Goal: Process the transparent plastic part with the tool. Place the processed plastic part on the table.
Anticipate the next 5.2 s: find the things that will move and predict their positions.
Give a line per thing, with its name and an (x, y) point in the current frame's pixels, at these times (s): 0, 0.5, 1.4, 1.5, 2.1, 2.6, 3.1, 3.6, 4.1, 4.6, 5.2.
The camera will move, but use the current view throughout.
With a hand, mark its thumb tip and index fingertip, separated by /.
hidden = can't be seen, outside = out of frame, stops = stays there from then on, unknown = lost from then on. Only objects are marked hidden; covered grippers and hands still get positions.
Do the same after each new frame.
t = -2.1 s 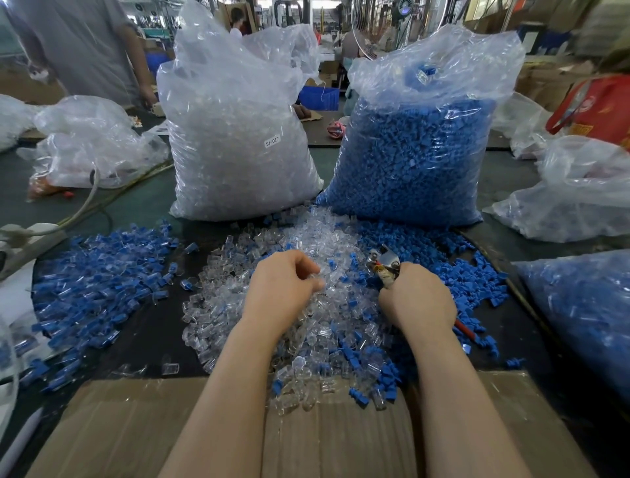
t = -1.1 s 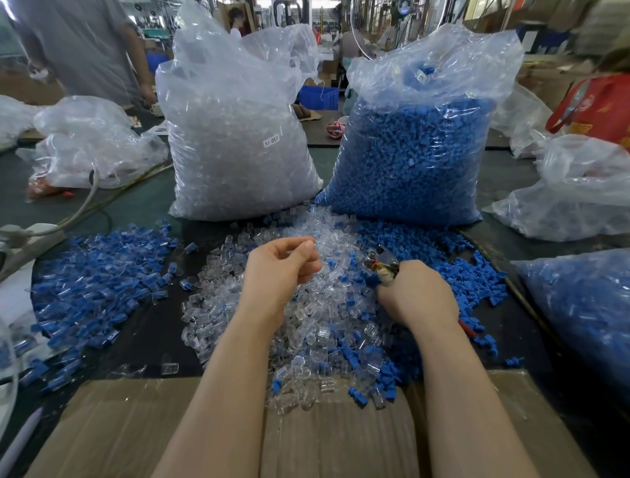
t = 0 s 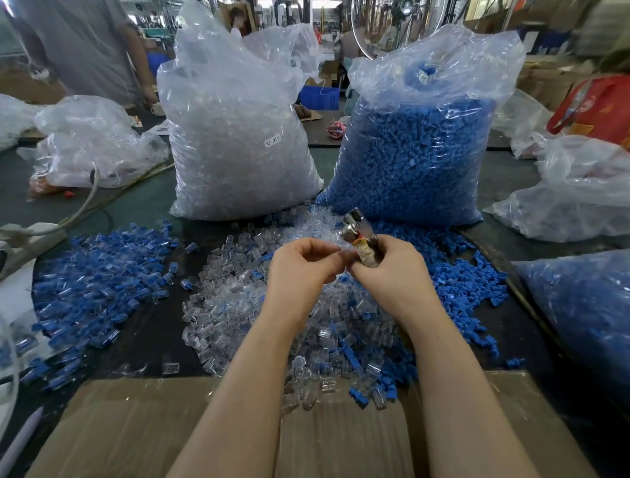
metal pliers with taped handles: (364, 246) (374, 238) (367, 236) (366, 237) (369, 245) (360, 257) (369, 238) (372, 239) (360, 256) (359, 259) (356, 261)
small clear plastic part with blue insert: (344, 253) (350, 256) (345, 244) (345, 245) (337, 241) (335, 241) (343, 241) (344, 242) (334, 239) stops
left hand: (350, 253)/(340, 253) (350, 256)/(343, 257) (341, 250)/(341, 245) (343, 250)/(345, 244) (334, 245)/(332, 242) (330, 240)/(329, 236) (341, 243)/(336, 243) (343, 244)/(338, 242) (328, 238)/(326, 234) (329, 239)/(327, 236) (323, 238)/(321, 235)
right hand: (348, 259)/(354, 258) (353, 252)/(355, 250) (349, 245)/(353, 241) (350, 247)/(353, 244) (353, 259)/(350, 255) (347, 275)/(346, 269) (345, 239)/(353, 249) (350, 238)/(351, 249) (342, 266)/(354, 270) (352, 272)/(351, 271) (353, 271)/(353, 275)

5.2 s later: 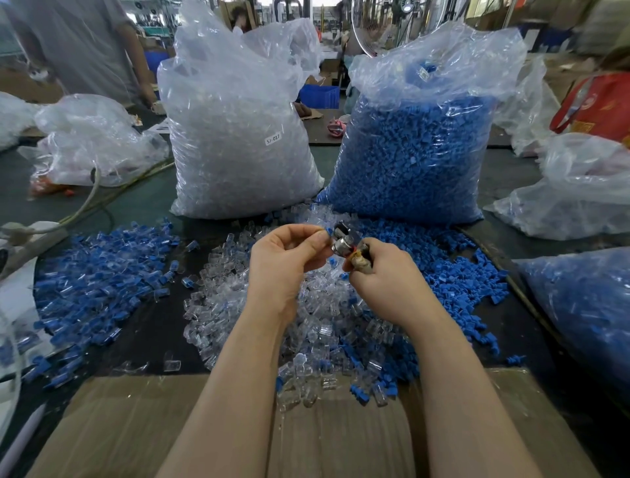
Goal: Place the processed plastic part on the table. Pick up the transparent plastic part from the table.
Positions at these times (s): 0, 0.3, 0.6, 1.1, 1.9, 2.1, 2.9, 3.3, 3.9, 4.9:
metal pliers with taped handles: (356, 258) (370, 253) (367, 254) (358, 261) (398, 247) (395, 262) (384, 250) (365, 232) (360, 225) (377, 219)
small clear plastic part with blue insert: (331, 239) (204, 237) hidden hidden hidden hidden hidden hidden hidden hidden
left hand: (323, 236)/(322, 233) (212, 242)/(210, 239) (180, 264)/(181, 258) (358, 235)/(353, 259) (303, 272)/(291, 256) (305, 280)/(299, 266) (332, 281)/(331, 274) (346, 257)/(347, 247) (338, 251)/(345, 244) (334, 280)/(331, 283)
right hand: (353, 269)/(354, 272) (364, 263)/(371, 268) (361, 264)/(369, 269) (355, 269)/(358, 262) (405, 275)/(428, 270) (408, 286)/(425, 278) (387, 265)/(395, 272) (357, 258)/(359, 261) (346, 254)/(345, 250) (364, 247)/(366, 254)

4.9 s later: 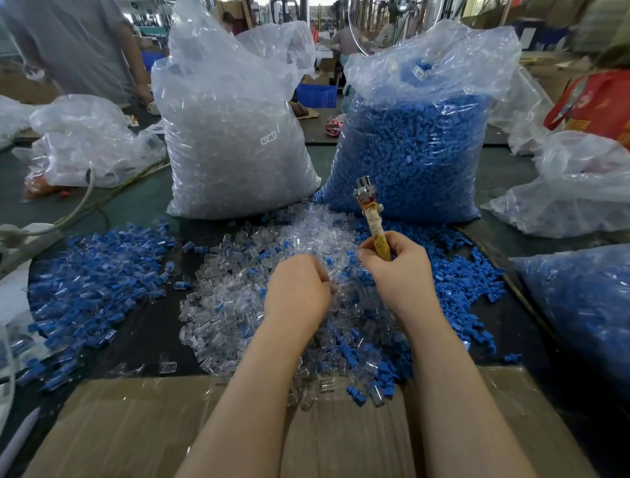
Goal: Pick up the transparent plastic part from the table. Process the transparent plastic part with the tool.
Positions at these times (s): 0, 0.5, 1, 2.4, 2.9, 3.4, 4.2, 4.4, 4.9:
metal pliers with taped handles: (374, 219) (380, 212) (381, 209) (368, 210) (359, 212) (355, 224) (345, 249) stops
small clear plastic part with blue insert: (337, 246) (334, 245) (335, 235) (339, 234) (342, 233) (331, 233) (310, 223) stops
left hand: (332, 280)/(328, 283) (333, 253)/(335, 240) (337, 244)/(335, 231) (339, 241)/(333, 235) (339, 240)/(338, 233) (327, 236)/(326, 233) (306, 227)/(307, 222) stops
right hand: (361, 247)/(364, 254) (357, 240)/(360, 243) (353, 237)/(355, 239) (348, 232)/(352, 241) (346, 234)/(348, 241) (345, 256)/(344, 251) (345, 286)/(346, 272) (348, 286)/(344, 268) (355, 287)/(348, 279)

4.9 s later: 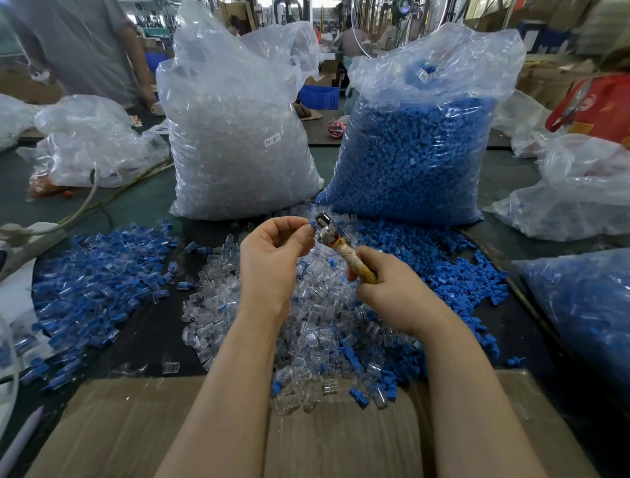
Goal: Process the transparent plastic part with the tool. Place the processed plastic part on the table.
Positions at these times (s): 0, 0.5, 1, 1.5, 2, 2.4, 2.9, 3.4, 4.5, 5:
metal pliers with taped handles: (348, 253) (342, 252) (377, 241) (382, 264) (383, 255) (389, 225) (374, 221) (372, 215) (365, 222) (361, 223)
small clear plastic part with blue insert: hidden hidden hidden hidden hidden hidden (325, 233) (327, 237) (346, 236) (346, 236)
left hand: (309, 229)/(310, 224) (298, 231)/(297, 225) (169, 261)/(170, 259) (298, 260)/(289, 244) (315, 287)/(311, 276) (314, 251)/(315, 249) (327, 235)/(324, 234) (329, 241)/(326, 236) (345, 241)/(343, 234) (347, 239)/(345, 234)
right hand: (359, 289)/(352, 280) (348, 286)/(347, 279) (388, 261)/(391, 254) (393, 289)/(409, 281) (396, 277)/(406, 266) (379, 249)/(378, 251) (361, 249)/(357, 244) (350, 240)/(350, 238) (350, 238)/(360, 240) (348, 238)/(356, 240)

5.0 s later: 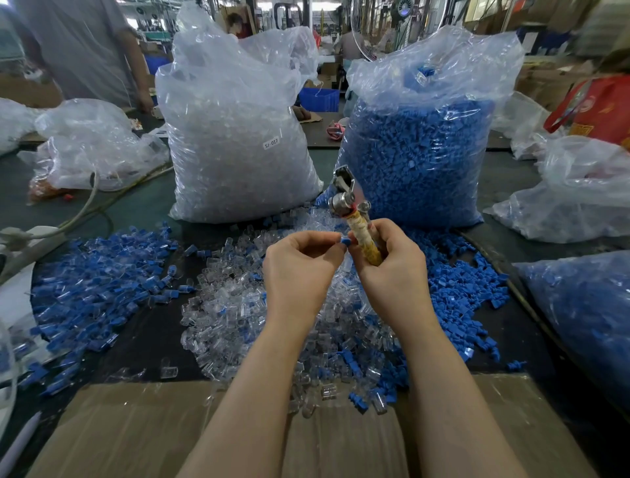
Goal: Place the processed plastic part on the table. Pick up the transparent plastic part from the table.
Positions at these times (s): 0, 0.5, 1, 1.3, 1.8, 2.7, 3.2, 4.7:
metal pliers with taped handles: (359, 226) (362, 232) (350, 251) (350, 254) (349, 255) (345, 254) (351, 249) (378, 267)
small clear plastic part with blue insert: (345, 239) (325, 233) (315, 226) (315, 227) (317, 230) (314, 229) (254, 225) hidden
left hand: (345, 242)/(343, 237) (324, 236)/(322, 231) (313, 230)/(312, 224) (311, 232)/(312, 225) (313, 234)/(314, 228) (309, 234)/(311, 228) (257, 232)/(254, 230) (287, 287)/(289, 276)
right hand: (347, 241)/(354, 244) (350, 264)/(352, 261) (346, 289)/(345, 277) (349, 294)/(343, 279) (359, 293)/(349, 287) (355, 293)/(348, 288) (357, 277)/(355, 275) (395, 290)/(400, 288)

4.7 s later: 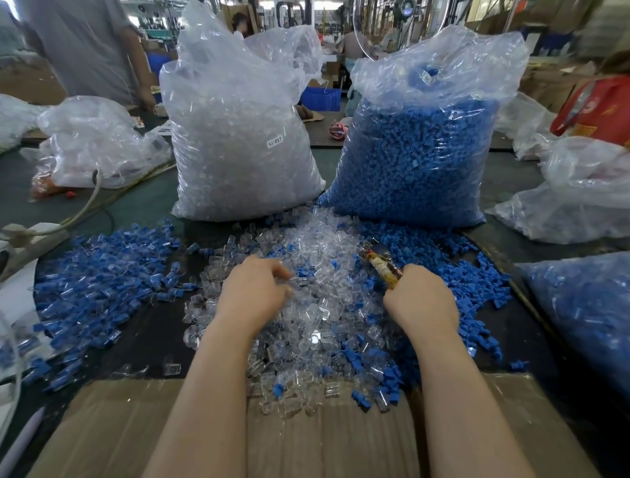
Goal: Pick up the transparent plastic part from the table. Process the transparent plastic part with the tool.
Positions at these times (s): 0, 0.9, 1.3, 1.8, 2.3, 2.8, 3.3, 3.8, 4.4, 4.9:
metal pliers with taped handles: (381, 266) (380, 270) (384, 242) (385, 230) (391, 222) (391, 216) (386, 217) (374, 217) (369, 216) (363, 216)
small clear plastic part with blue insert: hidden hidden hidden hidden hidden hidden (323, 239) (325, 236) (345, 233) (340, 236)
left hand: (290, 285)/(292, 275) (317, 267)/(313, 254) (314, 253)/(307, 247) (317, 267)/(316, 257) (314, 278)/(314, 275) (304, 244)/(317, 237) (325, 241)/(325, 242) (324, 235)/(323, 236) (342, 241)/(341, 236) (338, 239)/(337, 237)
right hand: (398, 289)/(402, 288) (395, 294)/(402, 294) (387, 264)/(392, 268) (379, 252)/(378, 253) (374, 243)/(376, 246) (367, 237)/(369, 241) (360, 235)/(364, 244) (350, 237)/(356, 247) (351, 235)/(357, 243) (350, 242)/(342, 243)

